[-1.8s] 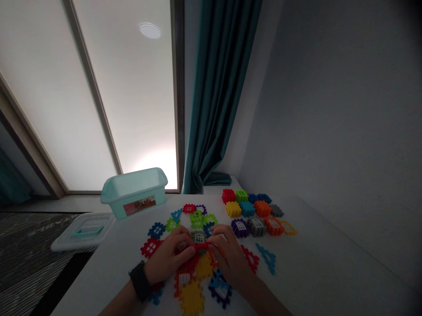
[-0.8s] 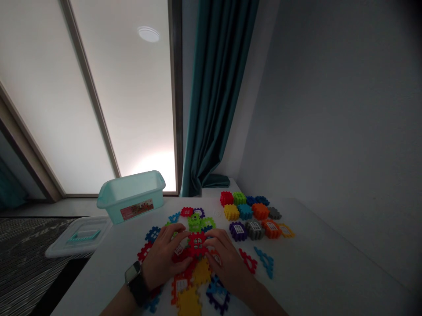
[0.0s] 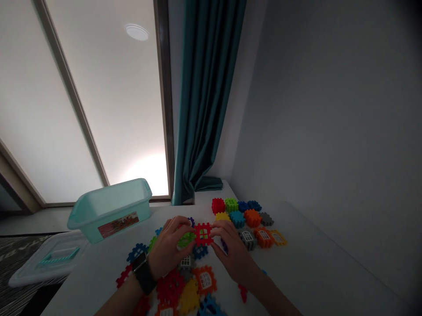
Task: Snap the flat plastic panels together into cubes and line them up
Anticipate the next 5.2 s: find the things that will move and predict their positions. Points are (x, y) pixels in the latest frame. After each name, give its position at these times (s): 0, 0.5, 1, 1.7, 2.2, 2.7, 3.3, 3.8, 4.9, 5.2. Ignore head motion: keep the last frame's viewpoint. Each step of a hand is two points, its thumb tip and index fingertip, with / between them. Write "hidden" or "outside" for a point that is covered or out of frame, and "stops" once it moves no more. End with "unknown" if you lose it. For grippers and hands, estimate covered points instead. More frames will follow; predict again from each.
red square window panel: (203, 233) (217, 206) (219, 200) stops
left hand: (192, 241)/(195, 235) (209, 211)/(211, 205) (213, 202)/(215, 196) (214, 203)/(216, 199) (214, 205)/(215, 199) (214, 205)/(215, 200) (209, 205)/(210, 202) (190, 214)/(192, 214) (142, 246)/(146, 245) (141, 247)/(145, 245)
right hand: (214, 242)/(210, 241) (226, 211)/(223, 211) (228, 202)/(223, 201) (228, 204)/(224, 203) (228, 204)/(223, 201) (228, 205)/(224, 203) (225, 205)/(221, 204) (213, 216)/(209, 214) (158, 245)/(155, 233) (158, 245)/(157, 225)

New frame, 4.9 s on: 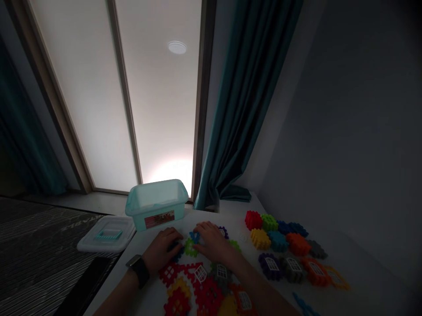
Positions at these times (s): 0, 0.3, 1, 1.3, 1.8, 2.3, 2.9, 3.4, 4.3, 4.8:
light blue triangular panel: (195, 237) (195, 236) (199, 258) (206, 276) (221, 274) (214, 283) (215, 279) (210, 283) (214, 278) (214, 278)
left hand: (181, 245)/(184, 245) (180, 246)/(183, 245) (189, 257)/(192, 256) (199, 271)/(203, 271) (209, 283)/(212, 270) (208, 281)/(215, 278) (203, 270)/(207, 268) (204, 263)/(201, 274) (209, 311)/(212, 259) (204, 304)/(211, 261)
right hand: (195, 248)/(192, 236) (194, 249)/(192, 228) (198, 281)/(193, 240) (211, 303)/(205, 254) (234, 291)/(222, 265) (228, 307)/(216, 272) (219, 308)/(217, 272) (216, 306)/(212, 278) (228, 285)/(222, 281) (227, 286)/(220, 282)

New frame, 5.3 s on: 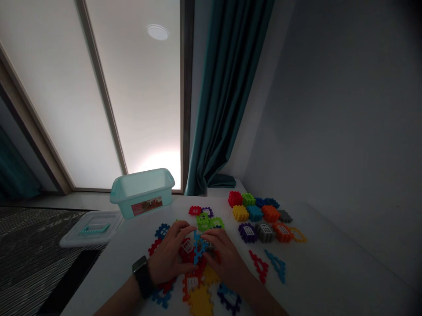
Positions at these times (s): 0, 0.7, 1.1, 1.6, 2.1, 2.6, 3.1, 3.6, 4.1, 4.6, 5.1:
light blue triangular panel: (200, 246) (199, 246) (201, 244) (201, 248) (202, 245) (199, 244) (201, 247) (217, 246) (267, 260) (276, 263) (277, 263)
left hand: (192, 267)/(196, 231) (194, 268)/(196, 231) (197, 256)/(198, 240) (197, 239)/(193, 251) (199, 257)/(199, 237) (192, 262)/(196, 230) (191, 265)/(200, 235) (210, 263)/(215, 233) (261, 287)/(256, 248) (267, 292)/(260, 256) (266, 290)/(261, 258)
right hand: (207, 253)/(200, 241) (207, 252)/(202, 249) (209, 247)/(207, 250) (205, 242)/(204, 249) (210, 247)/(206, 249) (209, 249)/(202, 246) (208, 257)/(201, 240) (225, 254)/(217, 240) (277, 272)/(269, 253) (286, 275)/(278, 258) (286, 275)/(277, 258)

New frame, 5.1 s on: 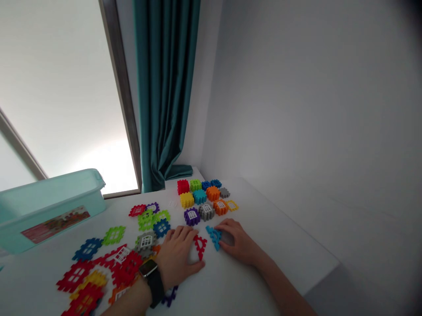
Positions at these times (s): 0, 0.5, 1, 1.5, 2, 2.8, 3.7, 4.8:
red square window panel: (75, 276) (75, 276) (75, 276) (75, 276) (75, 276) hidden (89, 271) (130, 263)
left hand: (202, 265)/(200, 237) (202, 265)/(199, 237) (202, 265)/(200, 237) (202, 261)/(200, 237) (180, 248)/(182, 240) (86, 265)/(103, 258) (69, 295)/(87, 265) (122, 270)/(117, 266)
right hand: (220, 244)/(214, 232) (220, 244)/(213, 231) (218, 243)/(213, 230) (219, 241)/(214, 229) (203, 240)/(196, 232) (143, 262)/(131, 259) (148, 257)/(139, 256) (138, 263)/(134, 267)

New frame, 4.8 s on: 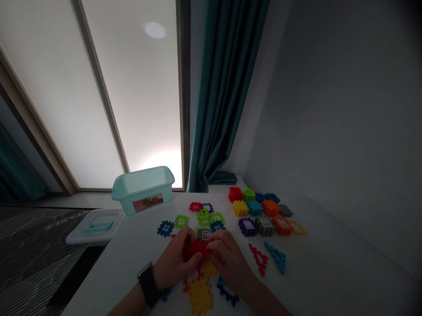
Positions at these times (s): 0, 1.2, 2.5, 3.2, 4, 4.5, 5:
red square window panel: (196, 250) (202, 246) (201, 247) (205, 243) (199, 247) (200, 249) (203, 243)
left hand: (198, 252)/(195, 248) (198, 260)/(197, 239) (188, 246)/(196, 242) (192, 250)/(194, 241) (188, 244)/(195, 241) (188, 244)/(195, 240) (191, 256)/(196, 234)
right hand: (210, 252)/(206, 254) (212, 256)/(205, 233) (214, 261)/(206, 239) (213, 258)/(207, 238) (212, 259)/(205, 241) (213, 259)/(205, 244) (213, 254)/(209, 240)

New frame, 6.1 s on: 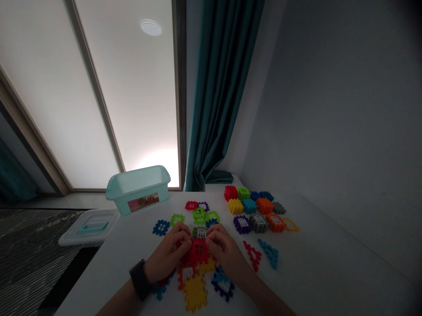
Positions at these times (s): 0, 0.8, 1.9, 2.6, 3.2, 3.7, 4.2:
red square window panel: (199, 250) (197, 245) (197, 239) (203, 236) (225, 208) (232, 193) (233, 187)
left hand: (192, 239)/(189, 253) (193, 251)/(194, 247) (190, 253)/(191, 233) (193, 249)/(197, 230) (217, 217)/(219, 204) (226, 201)/(227, 190) (229, 192)/(228, 185)
right hand: (206, 239)/(208, 250) (210, 250)/(204, 249) (208, 250)/(201, 244) (214, 244)/(208, 241) (235, 215)/(230, 211) (241, 199)/(236, 196) (241, 190)/(236, 189)

